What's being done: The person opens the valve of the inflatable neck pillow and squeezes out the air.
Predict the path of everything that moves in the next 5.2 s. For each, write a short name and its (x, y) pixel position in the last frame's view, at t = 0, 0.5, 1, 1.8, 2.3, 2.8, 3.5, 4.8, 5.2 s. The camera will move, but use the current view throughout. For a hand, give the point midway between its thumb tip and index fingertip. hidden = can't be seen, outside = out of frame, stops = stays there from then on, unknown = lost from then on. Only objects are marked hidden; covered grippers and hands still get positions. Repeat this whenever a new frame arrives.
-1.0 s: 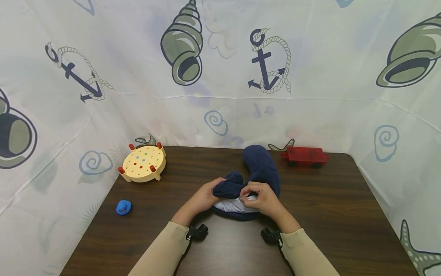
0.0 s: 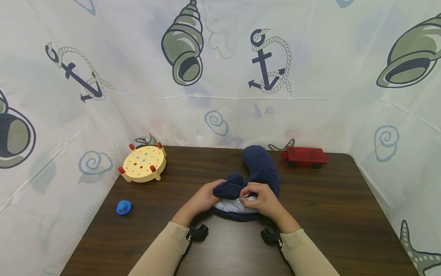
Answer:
left hand: (223, 190) (223, 191) (223, 191) (223, 191) (223, 194) (223, 194) (228, 194) (224, 199) (222, 198)

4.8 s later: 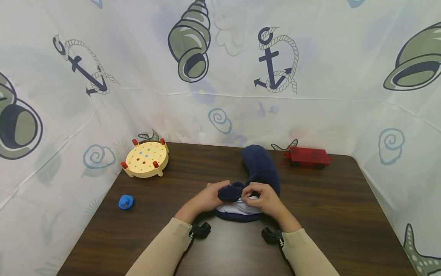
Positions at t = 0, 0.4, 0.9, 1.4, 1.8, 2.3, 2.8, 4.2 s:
left hand: (226, 197) (224, 196) (225, 196) (224, 197) (225, 198) (225, 199) (226, 199) (230, 186)
right hand: (237, 199) (236, 200) (236, 200) (236, 201) (235, 202) (234, 206) (235, 208) (238, 209)

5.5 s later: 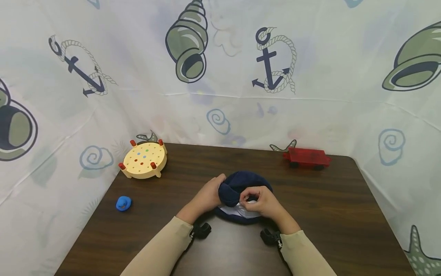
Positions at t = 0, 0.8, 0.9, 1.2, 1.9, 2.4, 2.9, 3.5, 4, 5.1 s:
right hand: (235, 203) (235, 193) (235, 193) (236, 194) (234, 195) (231, 197) stops

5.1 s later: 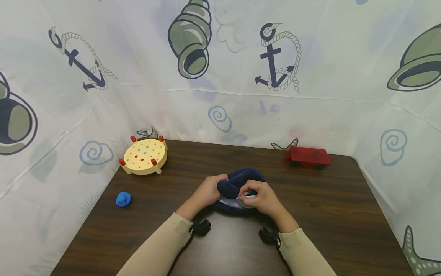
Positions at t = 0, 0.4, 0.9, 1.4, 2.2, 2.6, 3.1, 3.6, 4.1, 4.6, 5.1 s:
left hand: (222, 188) (222, 188) (222, 188) (222, 188) (221, 189) (221, 189) (222, 189) (221, 189) (219, 190) (218, 190) (226, 197)

